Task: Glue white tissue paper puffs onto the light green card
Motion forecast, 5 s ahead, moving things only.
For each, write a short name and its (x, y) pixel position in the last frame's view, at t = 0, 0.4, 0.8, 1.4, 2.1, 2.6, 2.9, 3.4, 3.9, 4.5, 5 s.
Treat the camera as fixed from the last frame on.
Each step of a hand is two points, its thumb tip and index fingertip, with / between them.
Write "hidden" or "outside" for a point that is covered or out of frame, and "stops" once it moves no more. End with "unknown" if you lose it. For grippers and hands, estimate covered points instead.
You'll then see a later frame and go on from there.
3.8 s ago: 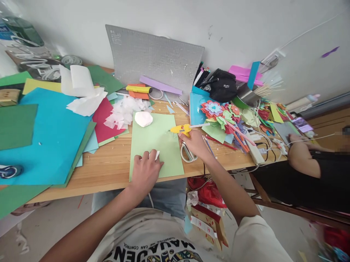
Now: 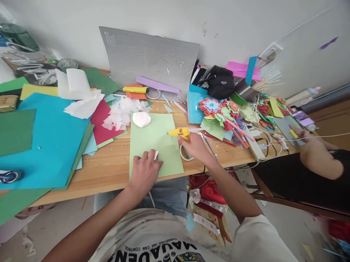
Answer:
yellow hot glue gun: (182, 132) (179, 132) (182, 135) (185, 135) (185, 140) (181, 134) (187, 136) (182, 134) (189, 131) (186, 134) (188, 137)

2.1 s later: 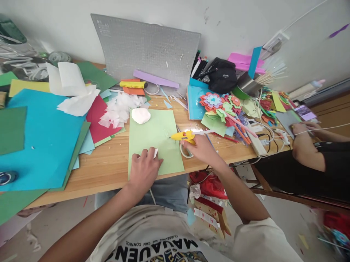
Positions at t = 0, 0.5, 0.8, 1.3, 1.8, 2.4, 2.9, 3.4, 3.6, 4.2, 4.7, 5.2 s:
yellow hot glue gun: (185, 136) (181, 130) (187, 132) (182, 130) (189, 127) (187, 130) (188, 133) (187, 133) (190, 132) (189, 132) (197, 132) (212, 137)
left hand: (159, 159)/(154, 158) (159, 159)/(154, 157) (159, 159)/(154, 157) (158, 159)/(154, 156) (158, 159)/(155, 155) (158, 159)/(155, 153) (158, 159)/(155, 155) (159, 159)/(155, 155) (159, 159)/(155, 156) (159, 159)/(155, 156) (158, 159)/(155, 154) (153, 155)/(158, 148)
right hand: (180, 139)/(183, 144) (180, 137)/(183, 141) (183, 138)/(185, 142) (182, 135)/(183, 139) (184, 132)/(185, 137) (183, 135)/(186, 140) (184, 137)/(186, 142) (182, 138)/(185, 144) (185, 137)/(185, 142) (185, 137)/(187, 143) (191, 137)/(192, 142) (208, 140)/(205, 140)

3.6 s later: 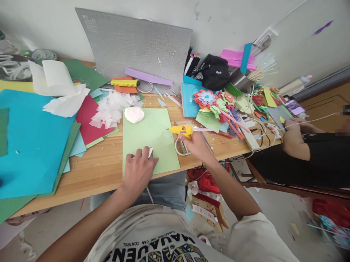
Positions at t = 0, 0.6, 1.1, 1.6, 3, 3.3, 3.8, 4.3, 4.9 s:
yellow hot glue gun: (184, 130) (183, 130) (191, 129) (205, 134) (209, 135) stops
white tissue paper puff: (150, 152) (150, 152) (149, 153) (147, 148) (150, 136) (156, 142) (157, 145) (164, 136) (162, 143)
left hand: (154, 158)/(151, 155) (154, 158)/(150, 155) (153, 158)/(150, 154) (148, 155)/(153, 148) (154, 130)/(147, 127) (154, 136)/(154, 134) (154, 133)/(161, 129) (160, 142)/(154, 135) (162, 140)/(161, 139)
right hand: (179, 135)/(180, 140) (180, 135)/(182, 141) (185, 135)/(187, 140) (203, 137)/(200, 138) (200, 155)/(199, 152) (159, 142)/(157, 141) (163, 142)/(159, 137) (170, 135)/(164, 138) (167, 139)/(163, 138)

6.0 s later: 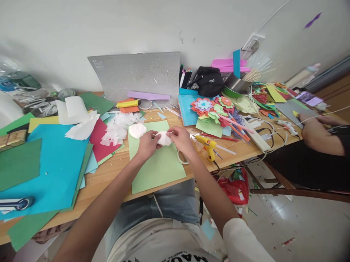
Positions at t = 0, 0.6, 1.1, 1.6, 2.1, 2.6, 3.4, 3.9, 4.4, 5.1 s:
white tissue paper puff: (164, 138) (163, 135) (164, 141) (164, 140) (165, 138) (165, 142) (168, 141) (169, 138) (173, 137) (170, 140)
left hand: (160, 135)/(160, 136) (160, 136)/(160, 132) (162, 143)/(160, 141) (161, 145)/(164, 136) (160, 146)/(165, 139) (161, 143)/(165, 136) (166, 144)/(167, 141) (169, 142)/(167, 144) (170, 140)/(170, 142) (167, 142)/(167, 142)
right hand: (168, 134)/(167, 134) (168, 130)/(166, 131) (168, 136)/(167, 136) (167, 143)/(165, 143) (168, 143)/(164, 143) (168, 144)/(167, 143) (175, 141)/(173, 140) (174, 142)/(173, 144) stops

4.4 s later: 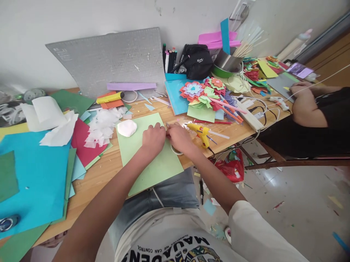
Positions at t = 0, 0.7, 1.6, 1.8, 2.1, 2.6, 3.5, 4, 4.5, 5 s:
white tissue paper puff: (163, 129) (160, 133) (161, 134) (160, 134) (161, 133) (161, 132) (159, 133) (154, 135) stops
left hand: (160, 133)/(161, 134) (158, 136)/(158, 135) (160, 137)/(161, 134) (159, 137)/(161, 133) (160, 137)/(161, 132) (159, 137)/(160, 133) (157, 140)/(158, 136) (151, 142)/(151, 142) (153, 142)/(155, 134) (154, 141)/(155, 133)
right hand: (167, 134)/(166, 138) (166, 136)/(165, 138) (166, 134)/(166, 135) (165, 134)/(165, 135) (164, 131)/(164, 135) (167, 131)/(165, 132) (169, 141)/(164, 142) (159, 139)/(155, 134) (157, 143)/(157, 137) (160, 140)/(157, 136)

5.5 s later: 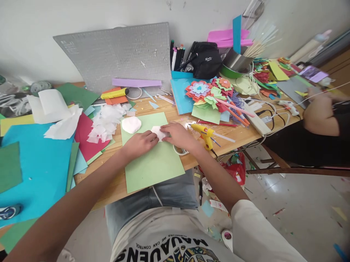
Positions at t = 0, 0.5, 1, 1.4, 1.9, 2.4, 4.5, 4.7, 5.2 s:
white tissue sheet: (49, 106) (49, 106) (49, 106) (49, 106) (49, 106) (49, 106) hidden (121, 175) (137, 180)
left hand: (153, 140)/(156, 142) (155, 144)/(156, 146) (156, 137)/(159, 133) (158, 135)/(159, 129) (161, 165)/(155, 150) (158, 163)/(153, 148) unknown
right hand: (163, 138)/(159, 133) (163, 138)/(159, 133) (163, 138)/(161, 133) (167, 138)/(163, 138) (157, 147)/(152, 134) (150, 143)/(148, 131) (143, 176)/(140, 144) (123, 181)/(117, 161) (151, 168)/(153, 159)

